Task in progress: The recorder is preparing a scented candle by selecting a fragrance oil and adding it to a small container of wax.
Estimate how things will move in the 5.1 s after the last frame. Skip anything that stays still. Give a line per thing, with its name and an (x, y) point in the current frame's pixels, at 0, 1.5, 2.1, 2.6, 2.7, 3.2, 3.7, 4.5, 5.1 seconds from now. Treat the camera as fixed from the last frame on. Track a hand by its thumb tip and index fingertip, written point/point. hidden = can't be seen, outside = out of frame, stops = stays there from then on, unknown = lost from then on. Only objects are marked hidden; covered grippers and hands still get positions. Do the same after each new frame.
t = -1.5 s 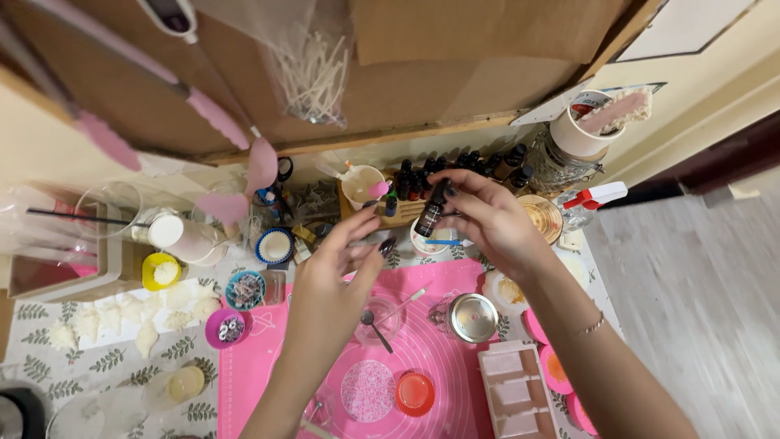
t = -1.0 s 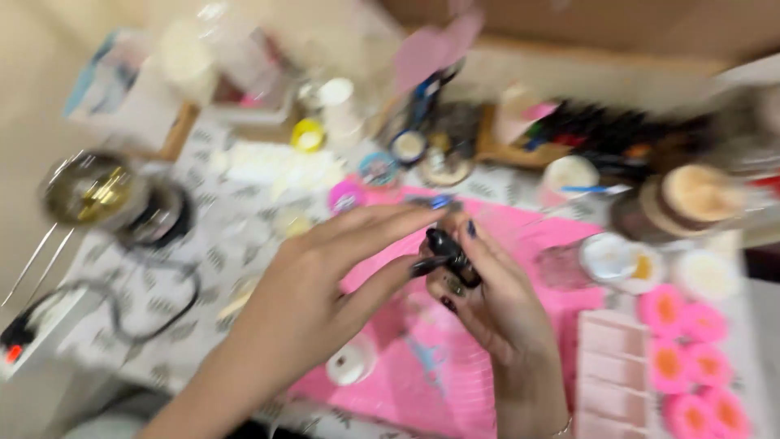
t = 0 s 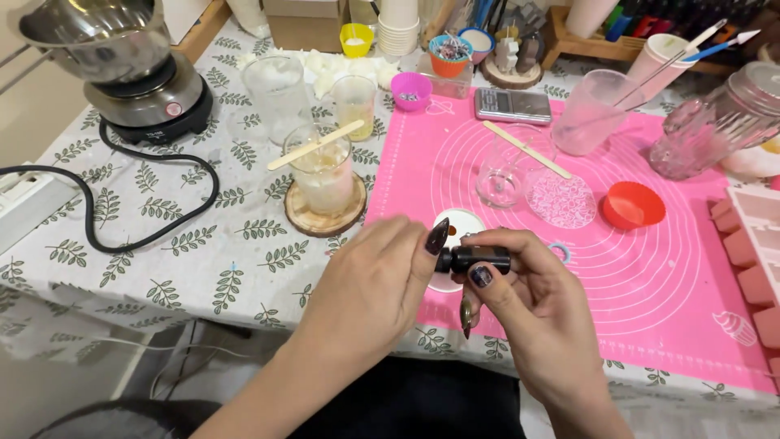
black dropper bottle: (484, 259) (505, 195) (490, 197) (487, 200) (487, 200) (488, 200) (491, 200) (492, 203) (515, 208)
black cap of the black bottle: (444, 259) (399, 229) (401, 230) (402, 233) (402, 233) (402, 231) (403, 232) (404, 232) (397, 211)
left hand: (432, 249)/(423, 252) (390, 208)/(387, 242) (394, 206)/(398, 237) (394, 207)/(399, 237) (394, 208)/(398, 236) (394, 209)/(395, 237) (394, 210)/(394, 239) (395, 209)/(402, 237) (392, 209)/(390, 219)
right hand: (480, 270)/(467, 247) (519, 189)/(502, 199) (490, 193)/(491, 198) (486, 198)/(491, 199) (486, 198)/(491, 200) (486, 199)/(491, 200) (488, 199)/(494, 201) (492, 201)/(496, 200) (519, 214)/(512, 199)

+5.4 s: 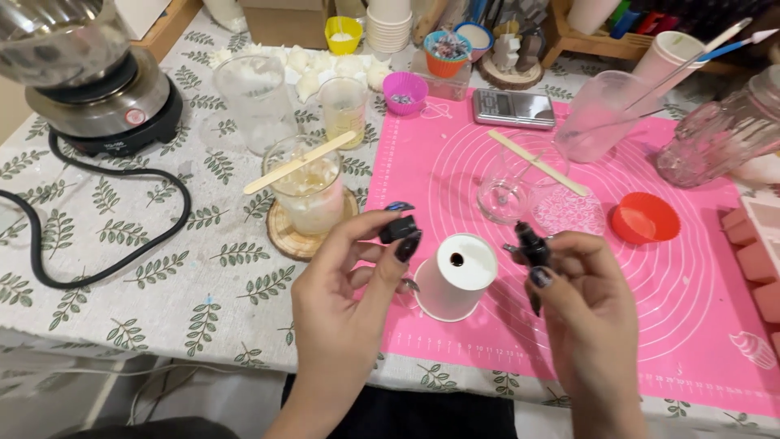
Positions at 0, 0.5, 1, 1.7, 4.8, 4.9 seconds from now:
black dropper bottle: (535, 251) (519, 272) (500, 306) (465, 350) (381, 233) (387, 232)
black cap of the black bottle: (399, 229) (480, 259) (481, 272) (473, 338) hidden (392, 227)
left hand: (405, 248)/(399, 216) (459, 257)/(462, 243) (484, 293)/(477, 238) (414, 333)/(436, 308) (384, 238)/(402, 230) (390, 236)/(407, 219)
right hand: (544, 274)/(550, 244) (508, 292)/(521, 254) (499, 325)/(516, 289) (488, 346)/(484, 315) outside outside

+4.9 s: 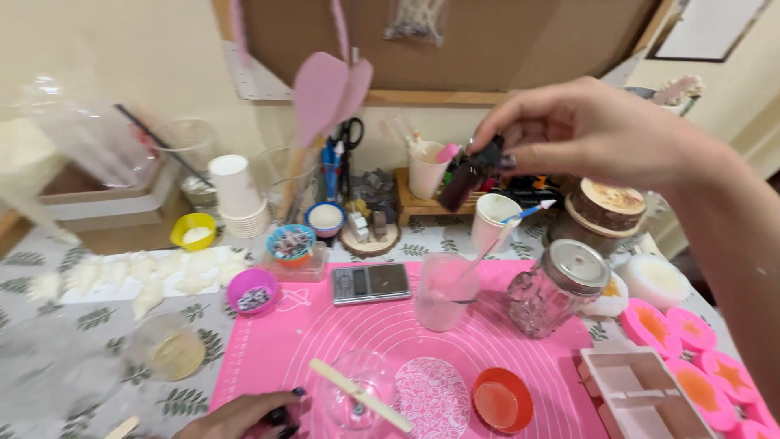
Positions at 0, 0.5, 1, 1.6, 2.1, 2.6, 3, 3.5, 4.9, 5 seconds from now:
black dropper bottle: (273, 423) (291, 428) (257, 407) outside outside outside outside outside outside outside
black cap of the black bottle: (279, 415) (292, 419) (226, 377) outside outside outside outside outside outside outside
burgundy dye bottle: (461, 185) (413, 335) (396, 404) outside outside outside outside outside outside outside
black cap of the burgundy bottle: (486, 156) (443, 273) (412, 334) outside outside outside outside outside outside outside
left hand: (277, 429)/(298, 397) outside/(308, 393) (237, 405)/(252, 354) outside outside outside outside outside outside outside
right hand: (514, 166)/(485, 148) (493, 266)/(456, 267) (456, 353)/(443, 338) outside outside outside outside outside outside outside

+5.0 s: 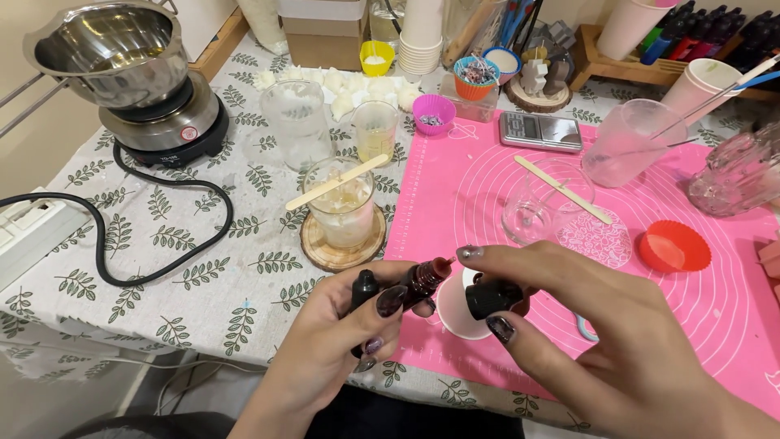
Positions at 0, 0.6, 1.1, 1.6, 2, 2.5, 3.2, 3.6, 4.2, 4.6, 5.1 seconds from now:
black dropper bottle: (360, 329) (332, 298) (328, 298) (351, 296) (372, 289) (449, 221) (566, 118) hidden hidden hidden hidden
black cap of the black bottle: (364, 287) (328, 272) (322, 272) (343, 274) (366, 270) (448, 202) (569, 101) outside hidden hidden hidden
burgundy dye bottle: (417, 284) (379, 267) (375, 257) (398, 260) (415, 270) (494, 210) (612, 119) hidden hidden hidden hidden
black cap of the burgundy bottle: (494, 296) (483, 309) (484, 316) (486, 284) (540, 260) (597, 235) outside hidden hidden hidden hidden
left hand: (382, 301)/(411, 272) (383, 284)/(391, 254) (380, 267)/(383, 250) (403, 266)/(407, 247) (422, 285)/(416, 255) unknown
right hand: (514, 326)/(483, 258) (508, 334)/(471, 267) (509, 339)/(482, 274) (504, 309)/(492, 267) (558, 286)/(548, 243) (616, 251)/(603, 220) outside unknown

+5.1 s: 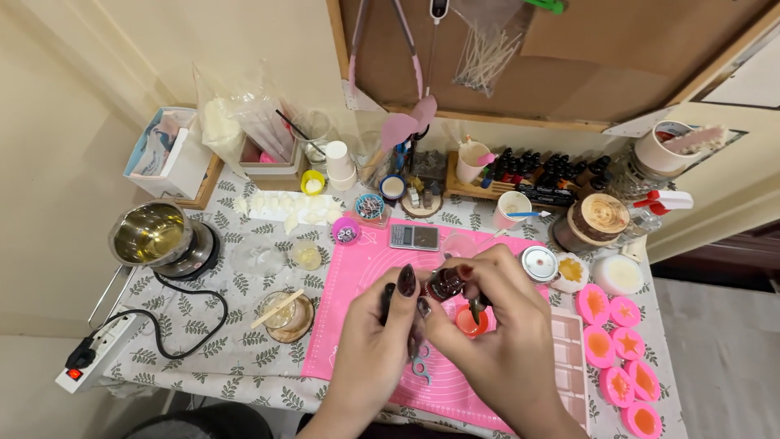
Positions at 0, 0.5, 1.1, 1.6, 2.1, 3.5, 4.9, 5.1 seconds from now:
black dropper bottle: (388, 312) (384, 349) (441, 310) (451, 295) (440, 273) (406, 259) (351, 287) (308, 314)
black cap of the black bottle: (390, 294) (387, 336) (445, 300) (456, 288) (443, 268) (406, 253) (345, 276) (300, 306)
burgundy dye bottle: (444, 284) (452, 296) (481, 298) (480, 297) (464, 268) (431, 254) (367, 267) (322, 288)
black cap of the burgundy bottle: (481, 301) (489, 310) (524, 269) (536, 270) (512, 237) (443, 249) (379, 252) (330, 271)
amber fragrance oil bottle: hidden hidden hidden hidden hidden hidden (456, 212) (401, 223)
left hand: (408, 280)/(434, 286) (454, 337)/(440, 277) (482, 313)/(482, 288) (488, 303)/(490, 300) (474, 276)/(475, 265) (429, 252)/(437, 252) (363, 264)/(376, 264) (318, 286)/(333, 293)
right hand: (433, 307)/(447, 276) (434, 319)/(458, 282) (524, 276)/(508, 247) (535, 278)/(530, 257) (525, 246)/(509, 205) (524, 158)/(526, 154) (481, 182)/(465, 171) (416, 209)/(398, 202)

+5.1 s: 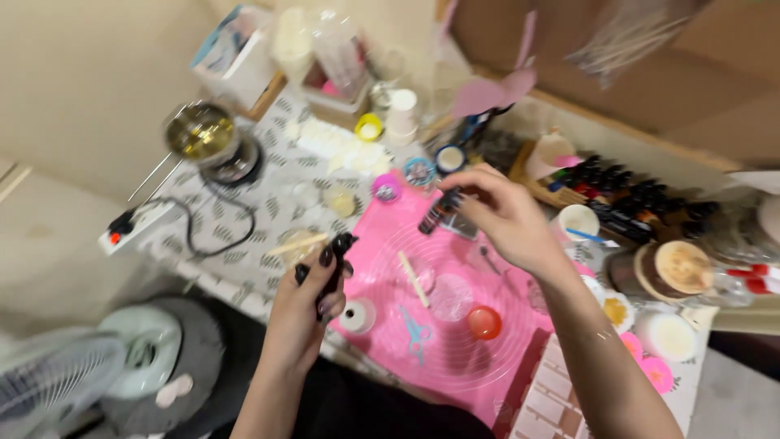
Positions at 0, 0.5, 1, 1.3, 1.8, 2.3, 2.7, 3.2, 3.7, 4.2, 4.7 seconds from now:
black dropper bottle: (307, 283) (250, 310) (320, 285) (383, 269) (442, 255) (434, 254) (450, 260) (491, 251) (500, 195) (505, 193) (521, 192)
black cap of the black bottle: (301, 272) (246, 301) (322, 276) (388, 260) (450, 248) (441, 248) (456, 254) (495, 245) (508, 191) (516, 190) (522, 189)
burgundy dye bottle: (329, 260) (269, 288) (348, 277) (414, 280) (474, 278) (464, 274) (486, 282) (542, 259) (528, 224) (521, 205) (536, 197)
black cap of the burgundy bottle: (344, 244) (279, 268) (361, 262) (441, 260) (507, 253) (486, 256) (517, 272) (555, 254) (534, 219) (524, 201) (538, 194)
amber fragrance oil bottle: (438, 213) hidden hidden hidden (358, 266) (358, 266) (358, 266) (358, 266) (358, 266) hidden hidden
left hand: (326, 257)/(340, 268) (268, 282)/(290, 274) (349, 269)/(365, 265) (416, 257)/(423, 284) (474, 250)/(478, 271) (469, 259)/(451, 242) (488, 268)/(473, 255) (520, 258)/(508, 227) (515, 198)/(522, 190) (506, 198)/(513, 181) (514, 204)/(520, 170)
right hand: (460, 208)/(443, 193) (358, 274)/(350, 267) (392, 264)/(370, 242) (455, 276)/(439, 250) (510, 264)/(492, 245) (501, 247)/(496, 256) (517, 285)/(509, 257) (548, 266)/(537, 253) (524, 210)/(527, 207) (530, 217)/(525, 206) (591, 168)/(589, 151)

